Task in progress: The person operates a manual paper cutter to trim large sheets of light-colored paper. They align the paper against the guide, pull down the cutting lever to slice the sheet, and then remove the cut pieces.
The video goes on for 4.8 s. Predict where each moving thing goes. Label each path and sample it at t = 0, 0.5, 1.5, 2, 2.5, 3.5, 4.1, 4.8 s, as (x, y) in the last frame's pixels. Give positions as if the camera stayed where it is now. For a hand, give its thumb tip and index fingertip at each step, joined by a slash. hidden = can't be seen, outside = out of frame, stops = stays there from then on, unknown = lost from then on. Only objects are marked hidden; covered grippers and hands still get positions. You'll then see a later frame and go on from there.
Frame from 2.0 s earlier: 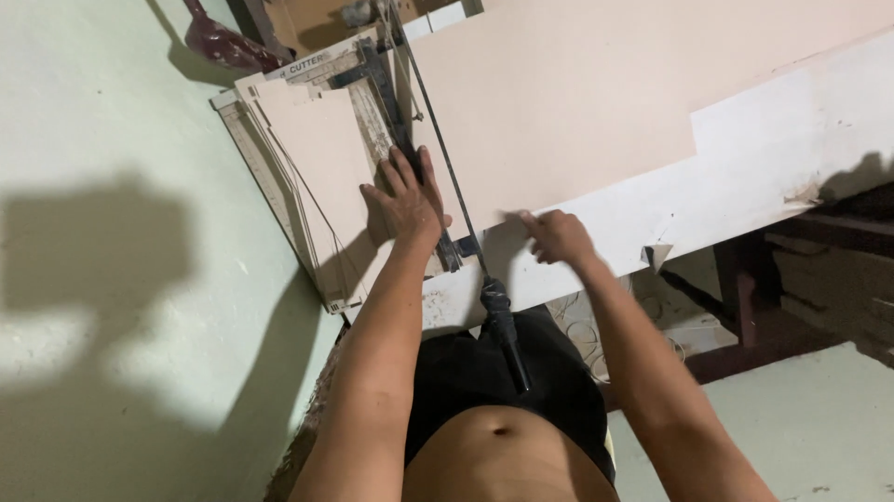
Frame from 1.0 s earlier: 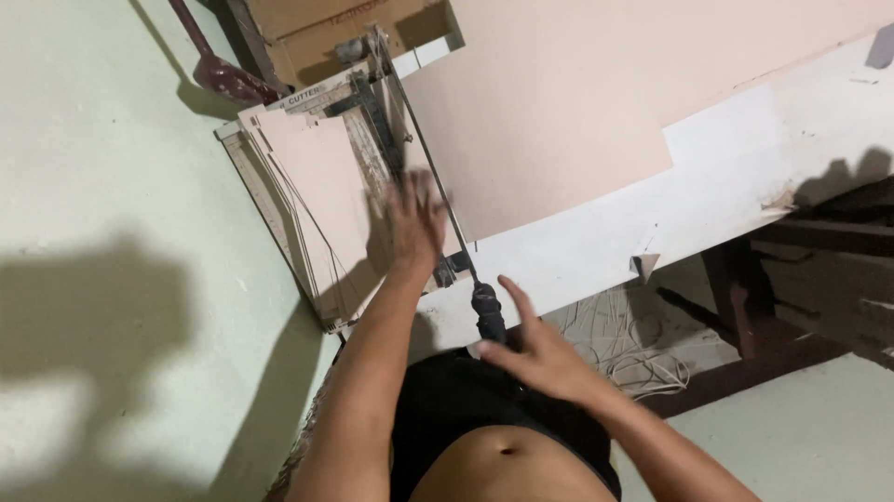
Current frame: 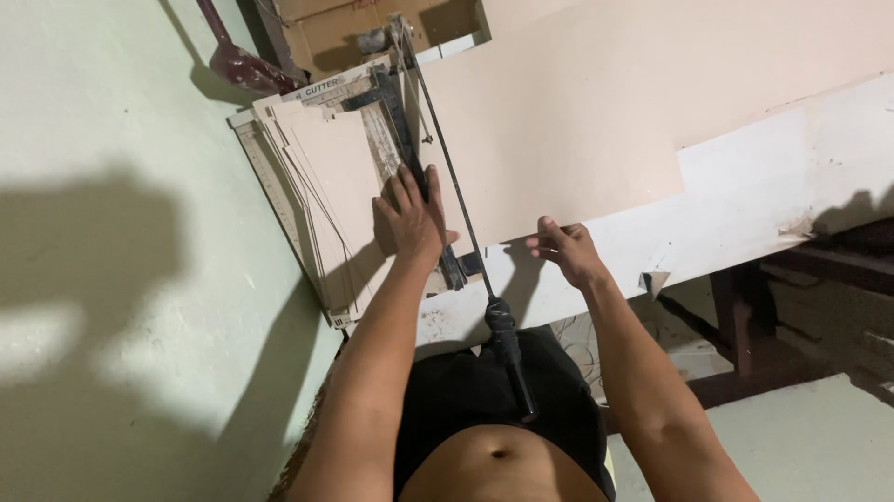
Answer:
beige paper sheet: (545, 137) (544, 132) (544, 132) (553, 149) (525, 152) (542, 157) (523, 164) (514, 149)
beige paper strip: hidden (436, 161) (313, 206) (305, 200) (305, 200) (305, 200) hidden hidden
beige paper strip: hidden hidden hidden hidden hidden (430, 172) (341, 195) (341, 195)
left hand: (458, 238)/(431, 170) (453, 235)/(431, 169) (384, 285)/(385, 285) (400, 270)/(405, 250) (457, 246)/(430, 183) (453, 270)/(465, 262) (434, 245)/(432, 211) (454, 249)/(436, 178)
right hand: (542, 216)/(537, 236) (491, 347)/(498, 290) (470, 307)/(470, 270) (567, 223)/(578, 230) (527, 238)/(522, 245) (518, 310)/(503, 298) (541, 246)/(539, 256) (468, 362)/(497, 297)

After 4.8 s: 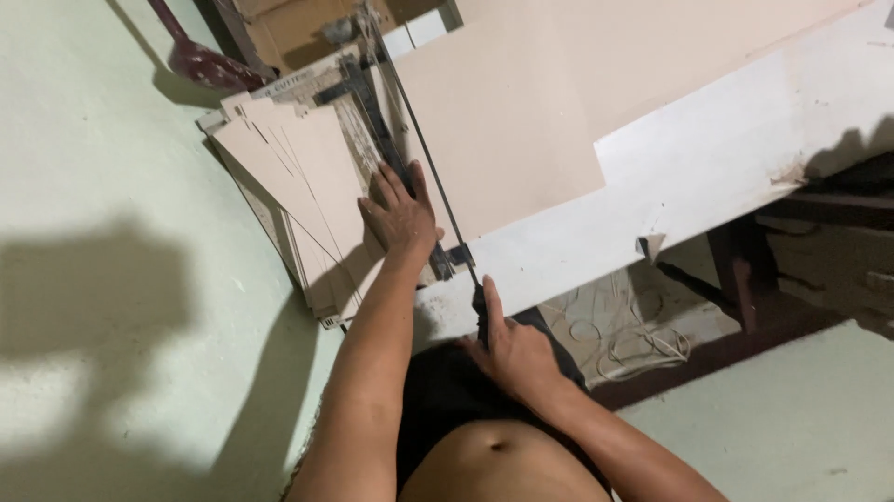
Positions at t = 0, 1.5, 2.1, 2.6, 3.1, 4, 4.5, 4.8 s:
beige paper sheet: (489, 125) (476, 126) (490, 134) (490, 134) (490, 153) (478, 131) stops
beige paper strip: hidden hidden (417, 157) (416, 159) (332, 194) (335, 190) (335, 190) hidden
beige paper strip: hidden hidden hidden hidden hidden (416, 154) (411, 150) (343, 201)
left hand: (441, 235)/(414, 164) (445, 231)/(412, 165) (438, 232)/(407, 165) (455, 225)/(445, 228) (407, 248)/(406, 226) (439, 222)/(408, 158) (427, 203)/(446, 195) (396, 279)/(398, 279)
right hand: (465, 345)/(488, 277) (522, 212)/(519, 214) (486, 309)/(487, 263) (514, 266)/(503, 264) (535, 219)/(532, 238) (484, 324)/(487, 272) (494, 302)/(490, 271) (534, 193)/(553, 167)

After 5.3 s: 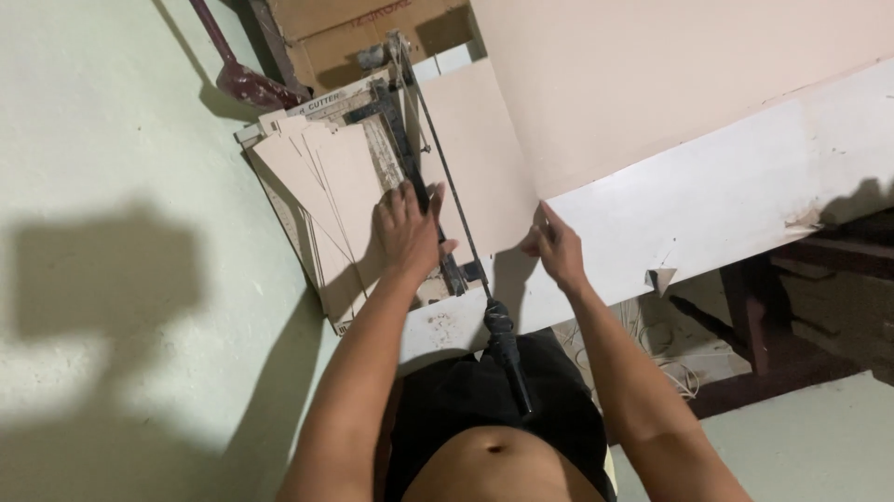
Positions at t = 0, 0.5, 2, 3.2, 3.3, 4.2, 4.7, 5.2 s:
beige paper strip: hidden hidden hidden hidden hidden (437, 181) (344, 227) (353, 219)
left hand: (459, 245)/(439, 187) (457, 245)/(430, 180) (423, 289)/(437, 275) (451, 232)/(424, 178) (450, 231)/(424, 178) (439, 205)/(450, 204) (396, 291)/(401, 296) (364, 284)/(373, 278)
right hand: (533, 228)/(541, 203) (512, 297)/(528, 237) (514, 219)/(520, 224) (502, 221)/(513, 203) (502, 225)/(514, 204) (495, 318)/(501, 283) (476, 271)/(476, 253) (472, 262)/(471, 239)

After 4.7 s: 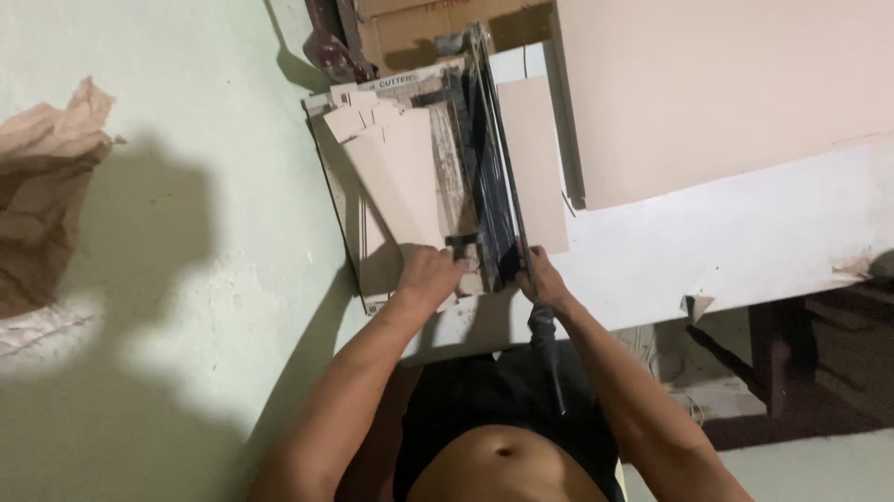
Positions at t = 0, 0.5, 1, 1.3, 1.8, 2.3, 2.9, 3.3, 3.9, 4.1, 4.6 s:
beige paper sheet: (532, 167) (532, 167) (532, 167) (539, 161) (525, 168) (520, 182) (509, 178) (511, 174) (540, 175) stops
beige paper strip: (395, 209) (405, 203) (404, 193) (404, 193) (404, 193) (404, 193) (404, 193) (404, 193) (404, 193) (404, 193) hidden
beige paper strip: hidden hidden hidden hidden hidden hidden hidden hidden (502, 181) (502, 181) (456, 193)
left hand: (440, 280)/(444, 286) (409, 268)/(419, 264) (446, 266)/(448, 251) (466, 271)/(464, 249) (459, 299)/(457, 281) (477, 271)/(477, 252) (494, 220)/(487, 182) (497, 236)/(483, 174) (499, 237)/(486, 175) (502, 236)/(491, 177) (472, 274)/(472, 280)
right hand: (517, 272)/(518, 254) (515, 263)/(516, 240) (508, 209)/(505, 191) (554, 232)/(573, 211) (551, 236)/(570, 226) (549, 240)/(554, 226) (545, 243)/(543, 216) (543, 236)/(541, 208) (528, 340)/(539, 293) (527, 345)/(546, 294) (543, 234)/(561, 230)

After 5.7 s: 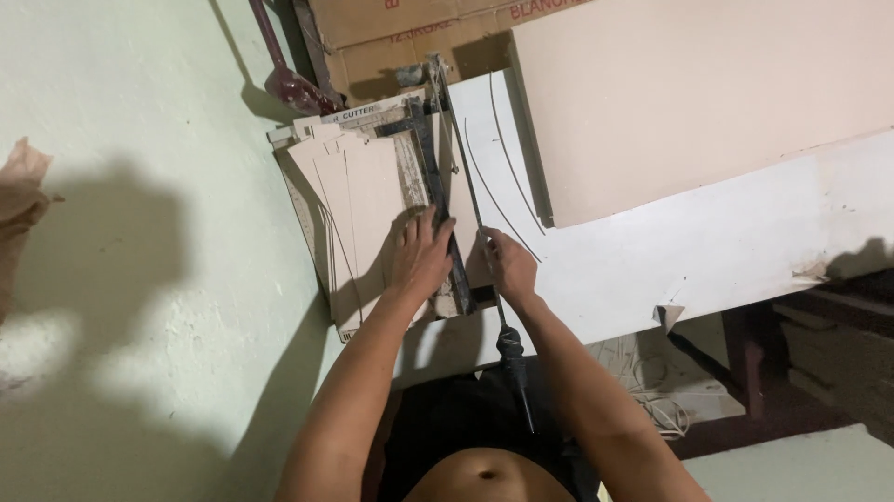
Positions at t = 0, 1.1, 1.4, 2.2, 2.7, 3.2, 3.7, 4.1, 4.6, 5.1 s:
beige paper sheet: (462, 202) (462, 206) (461, 197) (386, 234) (380, 215) stops
large beige paper sheet: (719, 86) (719, 86) (719, 86) (719, 86) (719, 86) (719, 86) (787, 69) (777, 64) (748, 129) (709, 182)
left hand: (450, 255)/(451, 221) (469, 255)/(450, 188) (489, 238)/(485, 214) (420, 278)/(361, 235) (410, 268)/(353, 232) (574, 192)/(563, 156) (595, 204)/(570, 186) (609, 200)/(597, 175) (471, 331)/(452, 307) (465, 331)/(455, 306)
right hand: (488, 249)/(483, 232) (497, 353)/(506, 307) (507, 392)/(528, 321) (657, 388)/(671, 375) (641, 458)/(645, 447) (672, 247)/(677, 239) (703, 161)/(682, 182) (709, 153)/(705, 169) (656, 261)/(657, 266) (596, 297)/(595, 298)

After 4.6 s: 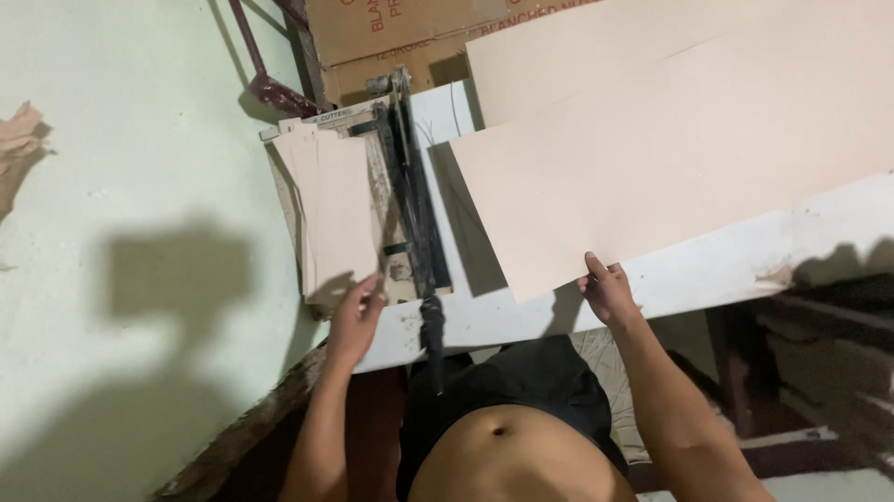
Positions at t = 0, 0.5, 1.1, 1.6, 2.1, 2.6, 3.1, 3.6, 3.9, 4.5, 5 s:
large beige paper sheet: (698, 139) (656, 185) (618, 151) (596, 146) (572, 143) (578, 145) (568, 147) (568, 147) (568, 147) (628, 170) (601, 150)
beige paper strip: hidden hidden hidden hidden hidden hidden hidden (416, 181) (420, 179) (351, 199) (344, 193)
left hand: (383, 290)/(376, 272) (388, 295)/(388, 276) (404, 236)/(399, 206) (418, 231)/(403, 175) (416, 229)/(405, 173) (419, 233)/(406, 170) (419, 236)/(406, 176) (419, 236)/(407, 174) (430, 233)/(437, 208) (360, 254)/(364, 241) (424, 240)/(410, 181)
right hand: (588, 255)/(593, 261) (529, 284)/(533, 288) (495, 236)/(495, 249) (496, 235)/(491, 249) (456, 255)/(452, 260) (486, 240)/(497, 250) (442, 252)/(458, 260) (438, 328)/(453, 286) (425, 303)/(441, 271) (542, 254)/(545, 267) (505, 237)/(501, 255)

